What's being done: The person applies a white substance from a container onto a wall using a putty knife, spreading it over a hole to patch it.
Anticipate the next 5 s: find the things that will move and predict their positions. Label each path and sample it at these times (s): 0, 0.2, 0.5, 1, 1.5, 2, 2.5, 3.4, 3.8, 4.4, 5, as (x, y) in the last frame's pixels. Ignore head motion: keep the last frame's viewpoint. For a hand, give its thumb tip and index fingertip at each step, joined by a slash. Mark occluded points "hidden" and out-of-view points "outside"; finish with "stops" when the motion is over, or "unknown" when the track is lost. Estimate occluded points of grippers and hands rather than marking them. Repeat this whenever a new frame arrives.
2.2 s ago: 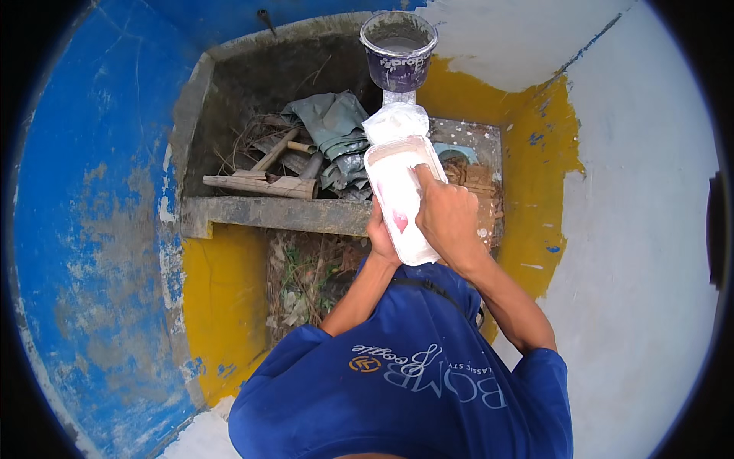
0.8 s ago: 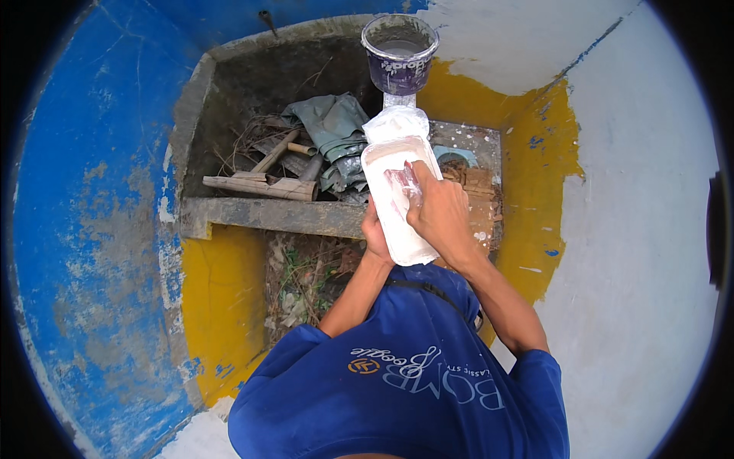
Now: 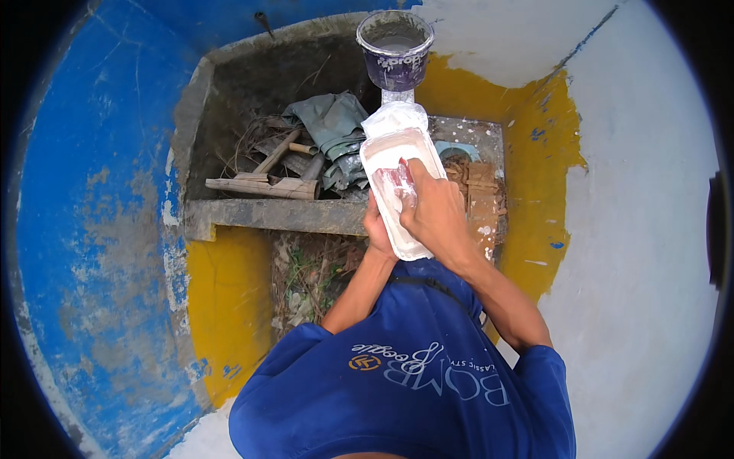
putty knife: (398, 184) (415, 157) (412, 169) (399, 179) (405, 171) (408, 167) (416, 161) (406, 179) (409, 180) (390, 187) (402, 176)
right hand: (412, 196)/(412, 168) (423, 178)/(420, 148) (424, 192)/(419, 167) (415, 197)/(407, 172) (417, 191)/(411, 165) (421, 188)/(417, 157) (428, 182)/(427, 152) (422, 197)/(422, 177) (420, 199)/(421, 181) (408, 199)/(409, 178) (413, 195)/(414, 173)

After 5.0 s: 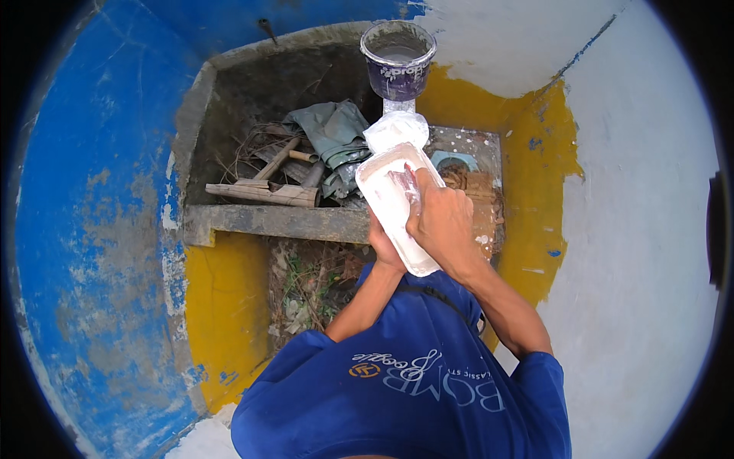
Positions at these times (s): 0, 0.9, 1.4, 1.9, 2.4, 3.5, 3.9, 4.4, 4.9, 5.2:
putty knife: (406, 185) (398, 189) (389, 192) (417, 175) (404, 188) (417, 181) (397, 186) (399, 182) (404, 178) (410, 174)

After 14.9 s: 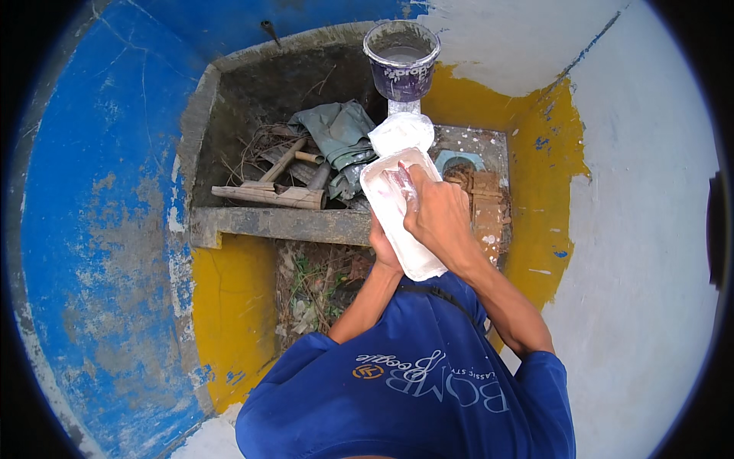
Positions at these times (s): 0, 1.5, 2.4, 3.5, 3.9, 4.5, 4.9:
putty knife: (401, 182) (404, 182) (407, 177) (400, 182) (392, 199) (399, 193) (405, 184)

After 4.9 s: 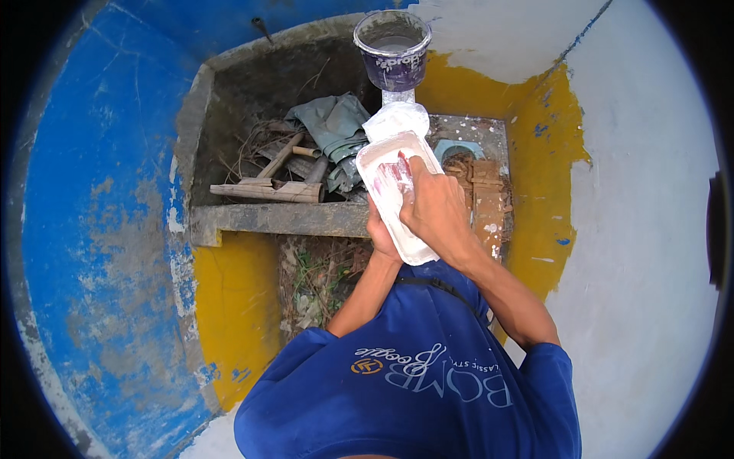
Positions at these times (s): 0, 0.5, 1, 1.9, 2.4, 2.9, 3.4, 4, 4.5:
putty knife: (398, 173) (411, 172) (400, 189) (399, 179) (402, 166) (413, 175) (401, 183) (397, 188) (395, 187)
right hand: (410, 198)/(411, 172) (426, 192)/(424, 173) (422, 198)/(415, 179) (416, 192)/(414, 175) (417, 186)/(416, 165) (427, 193)/(424, 171) (419, 200)/(415, 180) stops

